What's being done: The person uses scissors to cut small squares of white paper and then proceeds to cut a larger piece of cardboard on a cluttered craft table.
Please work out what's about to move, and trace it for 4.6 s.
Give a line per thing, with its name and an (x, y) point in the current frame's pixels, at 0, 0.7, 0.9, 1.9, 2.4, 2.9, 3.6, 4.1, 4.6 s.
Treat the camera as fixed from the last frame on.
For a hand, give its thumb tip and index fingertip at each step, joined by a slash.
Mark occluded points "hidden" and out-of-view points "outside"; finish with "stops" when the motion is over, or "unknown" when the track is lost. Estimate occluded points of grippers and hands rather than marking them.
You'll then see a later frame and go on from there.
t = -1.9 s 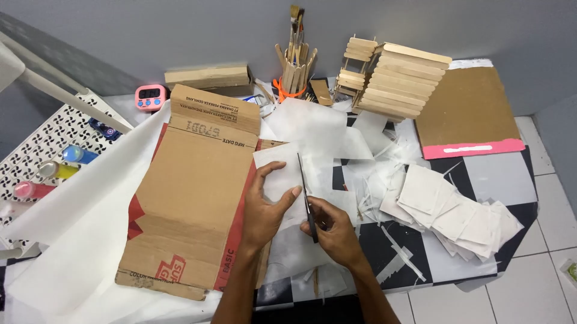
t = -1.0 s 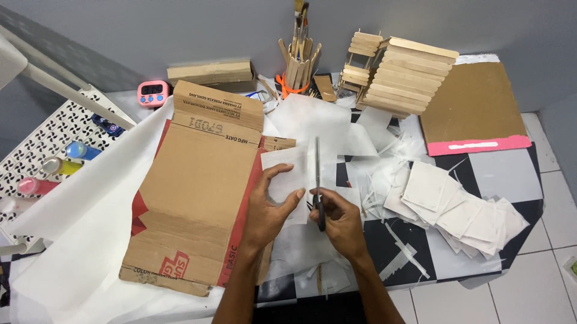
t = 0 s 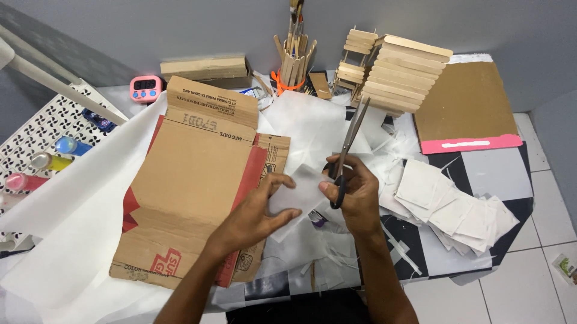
black-handled scissors: (345, 153) (365, 154) (353, 156) (311, 204) (309, 196) (308, 185) (314, 182) (366, 155) (353, 156)
folded white paper piece: (298, 198) (294, 165) (291, 157) (255, 155) (256, 155) (258, 147) (270, 151) (293, 148) (291, 152)
left hand: (294, 218)/(294, 186) (296, 188)/(273, 174) (285, 182)/(243, 169) (296, 177)/(271, 160) (297, 173)/(272, 157) (296, 168)/(273, 153) (307, 175)/(286, 156) (300, 189)/(301, 165) (311, 185)/(298, 167)
right hand: (320, 185)/(332, 159) (331, 171)/(346, 157) (322, 175)/(336, 159) (300, 222)/(297, 191) (297, 215)/(299, 187) (297, 208)/(301, 185) (299, 203)/(304, 183) (332, 174)/(347, 155) (321, 177)/(335, 158)

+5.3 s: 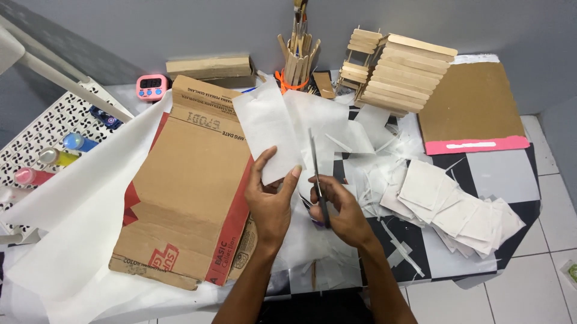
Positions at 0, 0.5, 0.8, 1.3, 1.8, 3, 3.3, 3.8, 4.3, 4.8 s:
black-handled scissors: (318, 183) (314, 191) (313, 189) (313, 186) (318, 181) (323, 175) (322, 173) (324, 172) (325, 172) (349, 156)
folded white paper piece: (269, 131) (268, 130) (269, 130) (278, 133) (290, 141) (299, 147) (298, 150) (302, 154) (303, 155) (302, 161)
left hand: (299, 171)/(273, 149) (300, 170)/(273, 149) (300, 171)/(276, 150) (303, 174)/(282, 153) (309, 180)/(293, 158) (315, 189)/(300, 164) (314, 191)/(300, 165) (313, 192)/(300, 167) (315, 195)/(301, 169) (304, 199)/(300, 180)
right hand: (305, 214)/(309, 181) (304, 214)/(304, 183) (304, 214)/(305, 183) (302, 211)/(305, 183) (306, 203)/(309, 176) (312, 194)/(318, 171) (310, 193)/(317, 170) (311, 192)/(319, 169) (311, 191)/(319, 169) (324, 176)/(334, 155)

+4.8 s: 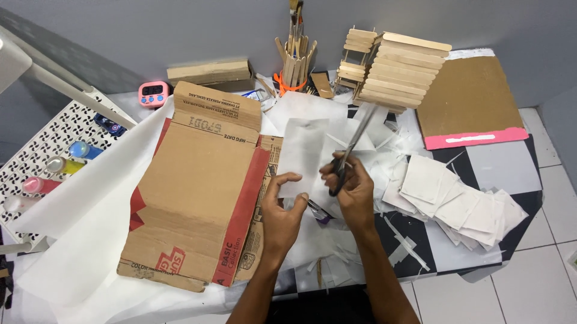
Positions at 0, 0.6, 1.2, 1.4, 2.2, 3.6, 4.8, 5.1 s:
black-handled scissors: (348, 153) (366, 147) (340, 152) (330, 181) (315, 193) (324, 173) (319, 174) (313, 180)
folded white paper piece: (302, 159) (307, 155) (279, 154) (263, 154) (261, 156) (268, 154) (285, 158) (291, 160)
left hand: (305, 196)/(301, 178) (282, 180)/(239, 159) (311, 173)/(295, 154) (300, 173)/(281, 158) (302, 174)/(281, 160) (299, 180)/(287, 166) (290, 194)/(285, 185) (285, 194)/(282, 183)
right hand: (324, 173)/(333, 152) (333, 165)/(349, 148) (312, 178)/(324, 157) (318, 201)/(318, 177) (303, 212)/(304, 186) (314, 194)/(319, 171) (318, 184)/(317, 164) (321, 186)/(316, 180)

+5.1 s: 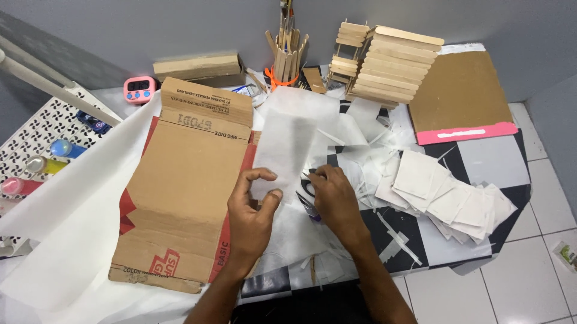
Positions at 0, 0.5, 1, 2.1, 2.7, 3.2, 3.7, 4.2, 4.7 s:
folded white paper piece: (284, 158) (288, 151) (273, 148) (251, 155) (278, 149) (290, 143) (291, 142) (296, 143) (292, 154)
small purple stapler: (310, 209) (310, 209) (310, 209) (324, 175) (329, 180) (328, 184) (324, 184) stops
left hand: (279, 193)/(275, 182) (263, 164)/(252, 135) (296, 157)/(289, 151) (266, 155)/(280, 163) (303, 174)/(275, 150) (298, 178)/(258, 143) (303, 176)/(298, 146) (306, 175)/(303, 148) (287, 166)/(278, 147)
right hand: (315, 184)/(310, 177) (321, 162)/(321, 157) (303, 161)/(304, 157) (331, 188)/(330, 173) (334, 175)/(314, 175) (327, 179)/(315, 178) (321, 179)/(310, 178) (321, 177)/(316, 180) (318, 182)/(316, 185)

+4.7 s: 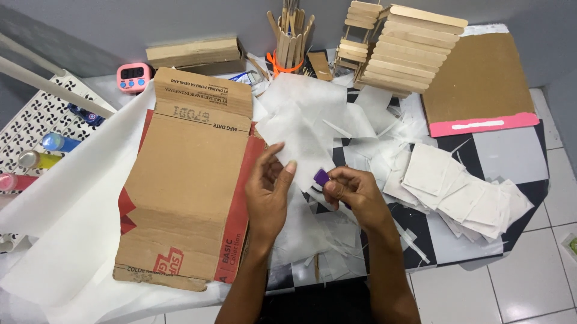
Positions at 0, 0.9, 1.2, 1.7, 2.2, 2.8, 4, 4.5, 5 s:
folded white paper piece: (296, 151) (283, 154) (286, 153) (292, 151) (297, 150) (299, 154) (291, 140) (292, 134) (299, 142)
small purple stapler: (327, 184) (310, 193) (309, 192) (313, 190) (314, 185) (314, 185) (301, 200) (302, 195) (311, 195)
left hand: (290, 165)/(280, 144) (289, 173)/(275, 161) (292, 177)/(282, 164) (295, 176)/(288, 162) (292, 171)/(291, 158) (289, 171)/(289, 158) (273, 177)/(249, 166) (275, 172)/(269, 163) (282, 174)/(277, 164)
right hand: (323, 181)/(321, 183) (306, 189)/(296, 178) (309, 189)/(298, 179) (309, 183)/(299, 177) (310, 175)/(303, 173) (309, 176)/(305, 174) (300, 192)/(289, 187) (302, 187)/(292, 181) (309, 186)/(297, 181)

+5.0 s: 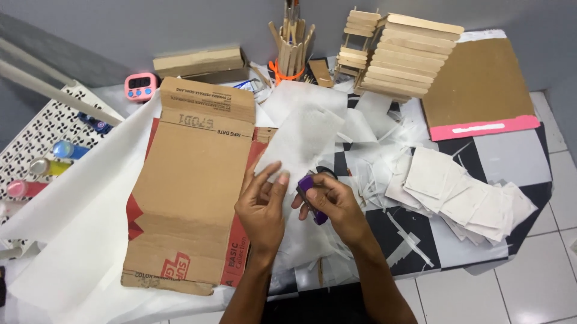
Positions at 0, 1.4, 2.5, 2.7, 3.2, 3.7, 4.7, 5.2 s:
folded white paper piece: (299, 146) (299, 138) (268, 143) (262, 142) (264, 149) (265, 148) (280, 156) (287, 148)
small purple stapler: (312, 197) (310, 197) (316, 193) (319, 191) (317, 194) (315, 192) (328, 185) (326, 185)
left hand: (283, 178)/(278, 168) (283, 180)/(272, 149) (284, 177)/(258, 155) (278, 177)/(233, 148) (289, 177)/(280, 160) (291, 177)/(282, 160) (260, 170)/(258, 165) (277, 166)/(272, 163)
right hand: (310, 189)/(297, 185) (306, 189)/(298, 186) (312, 188)/(304, 180) (319, 186)/(308, 180) (316, 187)/(304, 184) (312, 185)/(305, 182) (324, 179)/(318, 176) (328, 177)/(317, 171)

